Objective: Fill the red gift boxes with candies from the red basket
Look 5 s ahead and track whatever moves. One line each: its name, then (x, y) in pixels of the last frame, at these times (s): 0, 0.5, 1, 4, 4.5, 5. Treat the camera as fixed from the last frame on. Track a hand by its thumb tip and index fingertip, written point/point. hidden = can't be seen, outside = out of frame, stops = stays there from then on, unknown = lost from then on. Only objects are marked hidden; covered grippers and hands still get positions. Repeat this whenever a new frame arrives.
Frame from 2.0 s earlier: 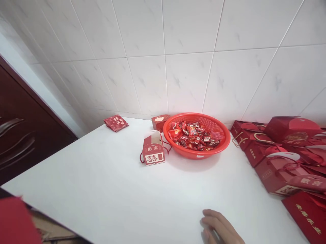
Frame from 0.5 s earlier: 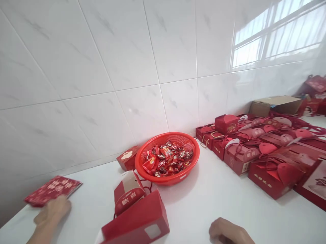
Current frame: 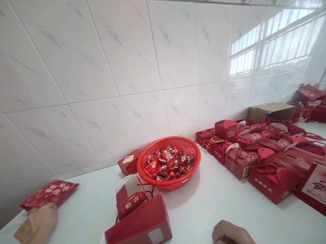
red floral gift box with gold characters: (80, 174) (109, 148) outside (187, 231) stops

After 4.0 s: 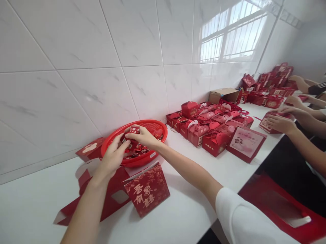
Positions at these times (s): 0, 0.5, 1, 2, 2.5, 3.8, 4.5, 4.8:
handful of red wrapped candies: hidden hidden hidden hidden hidden (128, 146) (136, 136) (137, 140)
left hand: (132, 138)/(130, 132) (133, 143)/(131, 140) (133, 147)/(129, 145) (133, 146)/(129, 147) (134, 147)/(129, 151) (129, 142)/(124, 147) (134, 179)/(130, 184) (136, 185)/(135, 194)
right hand: (123, 136)/(126, 134) (123, 140)/(119, 145) (150, 148)/(146, 141) (136, 142)/(139, 141) (138, 135)/(142, 133) (125, 145)/(128, 137) (133, 140)/(130, 129) (131, 147)/(127, 135)

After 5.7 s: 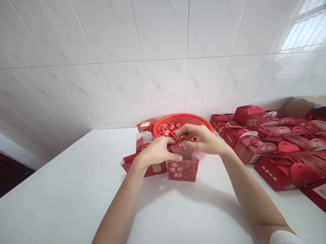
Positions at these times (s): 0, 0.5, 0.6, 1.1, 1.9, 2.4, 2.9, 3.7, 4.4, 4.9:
red floral gift box with gold characters: (183, 167) (183, 167) (183, 165) (184, 166) (184, 163) (183, 162) (184, 166) (184, 165) (309, 209) hidden
handful of red wrapped candies: (183, 142) (188, 139) (186, 141) (173, 155) (188, 135) hidden hidden hidden hidden hidden
left hand: (182, 158)/(178, 155) (182, 158)/(181, 150) (184, 154)/(181, 152) (182, 134)/(179, 154) (178, 155)/(179, 149) (177, 153)/(178, 146) (180, 161)/(178, 158) (173, 157)/(177, 162) (167, 159)/(169, 157) (144, 139)/(141, 138)
right hand: (183, 143)/(178, 138) (181, 141)/(181, 141) (180, 142)/(183, 144) (172, 149)/(176, 146) (191, 130)/(195, 134) (188, 149)/(186, 138) (191, 150)/(187, 149) (190, 151)/(194, 154) outside unknown

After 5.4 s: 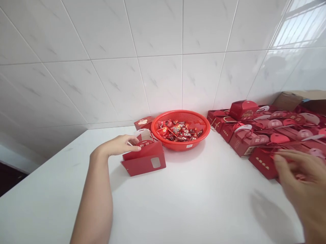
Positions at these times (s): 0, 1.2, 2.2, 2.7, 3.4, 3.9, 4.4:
plain red gift box with window: (145, 160) (185, 163) (181, 172) stops
left hand: (142, 149)/(139, 147) (180, 160)/(180, 146) (173, 139)/(170, 154) (177, 124)/(177, 131) (179, 134)/(179, 136) stops
right hand: (281, 156)/(280, 155) (188, 165)/(191, 156) (183, 137)/(182, 134) (184, 122)/(187, 123) (183, 133)/(183, 131) (186, 135)/(184, 133) (189, 135)/(190, 132)

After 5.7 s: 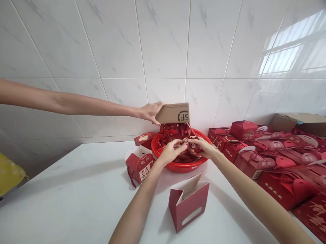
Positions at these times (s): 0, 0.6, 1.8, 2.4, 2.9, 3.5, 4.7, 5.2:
plain red gift box with window: (188, 204) (188, 204) (188, 204) (188, 204) (187, 198) (189, 194) (190, 194) (187, 194)
handful of red and gold wrapped candies: hidden hidden (183, 148) (190, 139) (212, 140) (190, 167) (195, 166) (194, 164)
left hand: (187, 146)/(186, 142) (179, 141)/(177, 138) (179, 140)/(178, 139) (181, 142)/(182, 140) (185, 177)/(183, 186) (185, 184)/(185, 178) (188, 171)/(181, 178) (187, 177)/(188, 180)
right hand: (186, 140)/(187, 144) (191, 137)/(191, 136) (181, 155)/(181, 146) (187, 139)/(187, 137) (205, 145)/(206, 142) (194, 167)/(188, 162) (192, 145)/(187, 148) (188, 150)/(183, 153)

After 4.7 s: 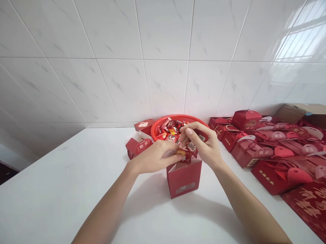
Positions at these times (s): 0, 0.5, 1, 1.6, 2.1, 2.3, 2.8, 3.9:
handful of red and gold wrapped candies: (189, 150) (188, 148) (184, 148) (182, 152) (181, 153) (183, 150) stops
left hand: (183, 155)/(175, 161) (181, 161)/(183, 164) (179, 165)/(185, 156) (178, 164)/(173, 163) (174, 165)/(168, 160) (173, 162)/(167, 161) (175, 163)/(167, 163) (176, 168)/(179, 161)
right hand: (187, 129)/(182, 133) (183, 134)/(178, 138) (179, 137)/(174, 140) (176, 139)/(174, 140) (178, 139)/(176, 141) (182, 138)/(178, 141) (181, 140)/(177, 143) (174, 142)/(177, 145)

